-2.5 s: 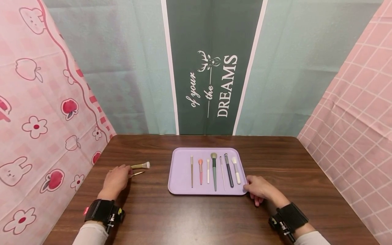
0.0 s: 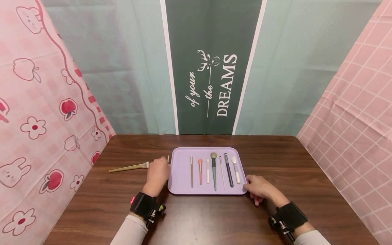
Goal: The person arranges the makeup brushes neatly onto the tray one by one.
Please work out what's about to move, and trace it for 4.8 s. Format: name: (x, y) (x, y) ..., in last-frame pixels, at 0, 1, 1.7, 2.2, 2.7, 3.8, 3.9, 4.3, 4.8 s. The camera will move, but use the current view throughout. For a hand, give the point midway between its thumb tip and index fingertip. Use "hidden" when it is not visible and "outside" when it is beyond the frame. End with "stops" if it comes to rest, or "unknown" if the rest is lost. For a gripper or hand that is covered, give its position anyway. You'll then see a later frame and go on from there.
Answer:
thin olive makeup brush: (168, 162) (183, 161) (185, 166) (185, 170) stops
left hand: (169, 166) (186, 166) (187, 167) (188, 167) (187, 165) (161, 166) (157, 167) (142, 169) (135, 171)

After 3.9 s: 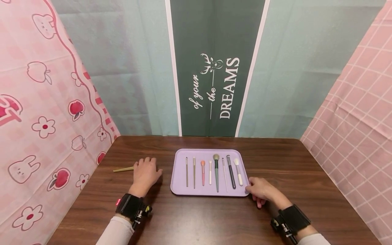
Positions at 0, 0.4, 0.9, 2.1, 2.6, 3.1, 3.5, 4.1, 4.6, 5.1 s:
large olive makeup brush with pale bristles: (132, 168) (132, 168) (132, 168) (138, 168) (138, 168) (138, 168) (139, 168) (143, 168) (149, 167) (160, 165)
left hand: (160, 167) (145, 169) (138, 171) (139, 171) (139, 171) (139, 171) (140, 171) (144, 172) (151, 172) (162, 170)

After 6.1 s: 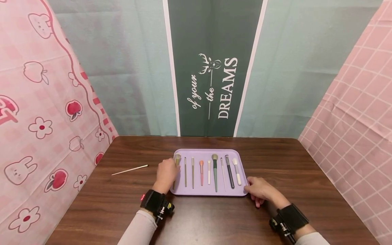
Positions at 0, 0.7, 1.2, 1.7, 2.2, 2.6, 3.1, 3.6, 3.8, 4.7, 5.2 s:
left hand: (180, 168) (182, 169) (183, 170) (184, 169) (181, 166) (170, 163) (151, 165) (138, 170) (135, 171) (133, 172) (135, 174)

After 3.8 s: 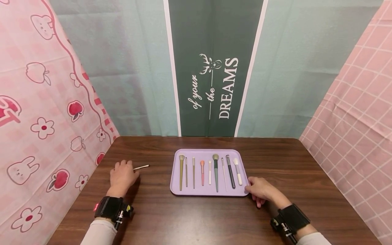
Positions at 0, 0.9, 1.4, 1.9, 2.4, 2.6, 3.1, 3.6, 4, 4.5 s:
long thin white makeup brush: (135, 169) (135, 169) (136, 169) (138, 169) (141, 166) (144, 165) (153, 166) (163, 167) (170, 169) (175, 166)
left hand: (136, 171) (134, 172) (136, 174) (137, 174) (140, 171) (142, 171) (152, 171) (164, 171) (170, 171) (176, 170)

